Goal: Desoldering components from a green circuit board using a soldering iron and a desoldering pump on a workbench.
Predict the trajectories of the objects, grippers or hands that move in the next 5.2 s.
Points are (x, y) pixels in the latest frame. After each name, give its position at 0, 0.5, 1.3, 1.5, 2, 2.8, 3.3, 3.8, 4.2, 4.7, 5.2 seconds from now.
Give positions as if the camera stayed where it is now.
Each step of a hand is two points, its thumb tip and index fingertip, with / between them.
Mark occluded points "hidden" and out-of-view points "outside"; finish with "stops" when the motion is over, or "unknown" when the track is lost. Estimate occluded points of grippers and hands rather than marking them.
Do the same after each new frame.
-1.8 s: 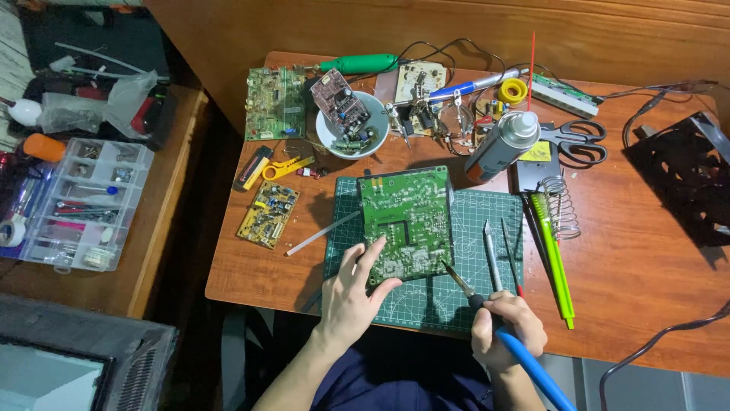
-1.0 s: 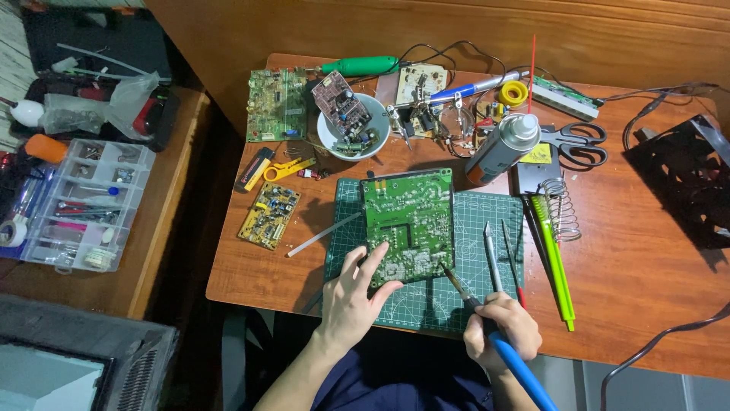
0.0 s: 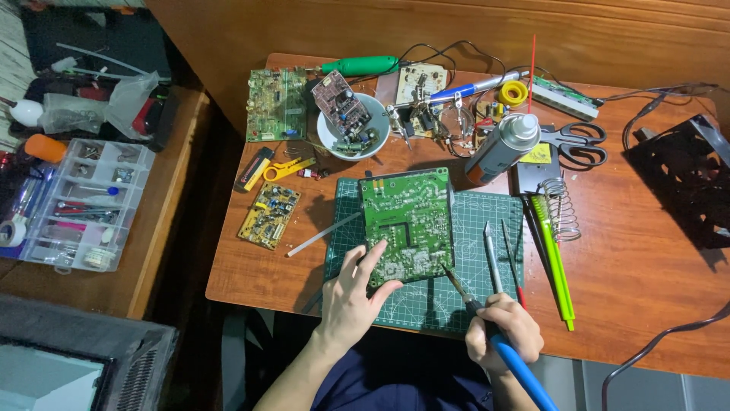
blue-handled soldering iron: (496, 339) (502, 336) (505, 335) (505, 334) (506, 333) (506, 333) (505, 336) (507, 332) stops
right hand: (485, 313)/(481, 315) (488, 311)/(490, 309) (489, 310)/(494, 306) (487, 310)/(492, 306) (492, 309)/(498, 305) (491, 308)/(495, 305) (491, 311)/(492, 309) (494, 309)/(498, 306) stops

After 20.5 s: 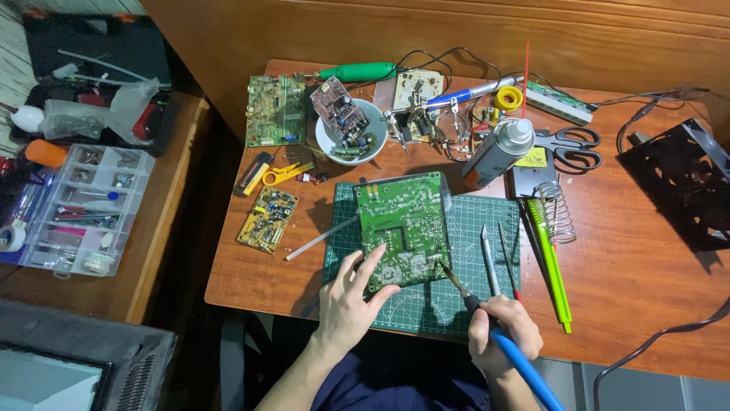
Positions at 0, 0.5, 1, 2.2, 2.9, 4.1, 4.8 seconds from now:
blue-handled soldering iron: (497, 335) (499, 335) (496, 335) (503, 335) (495, 317) stops
right hand: (482, 311)/(487, 306) (484, 311)/(487, 308) (482, 313)/(483, 308) (489, 313)/(491, 307) (480, 294)/(483, 290) stops

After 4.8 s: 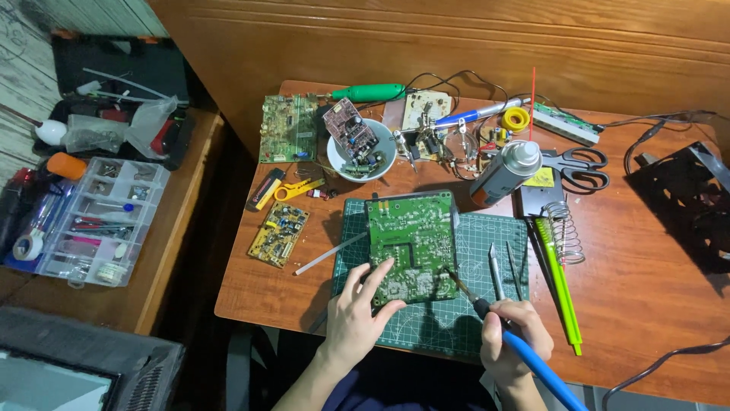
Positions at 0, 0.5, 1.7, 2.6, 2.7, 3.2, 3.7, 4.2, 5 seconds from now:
blue-handled soldering iron: (510, 339) (514, 341) (501, 349) (504, 354) (504, 353) (503, 354) (494, 353) stops
right hand: (494, 315)/(496, 312) (499, 318)/(500, 313) (485, 326)/(487, 323) (490, 328)/(491, 325) (489, 327)/(490, 325) (489, 329)/(490, 327) (476, 329)/(479, 330) (473, 330)/(477, 328) (481, 331)/(483, 329)

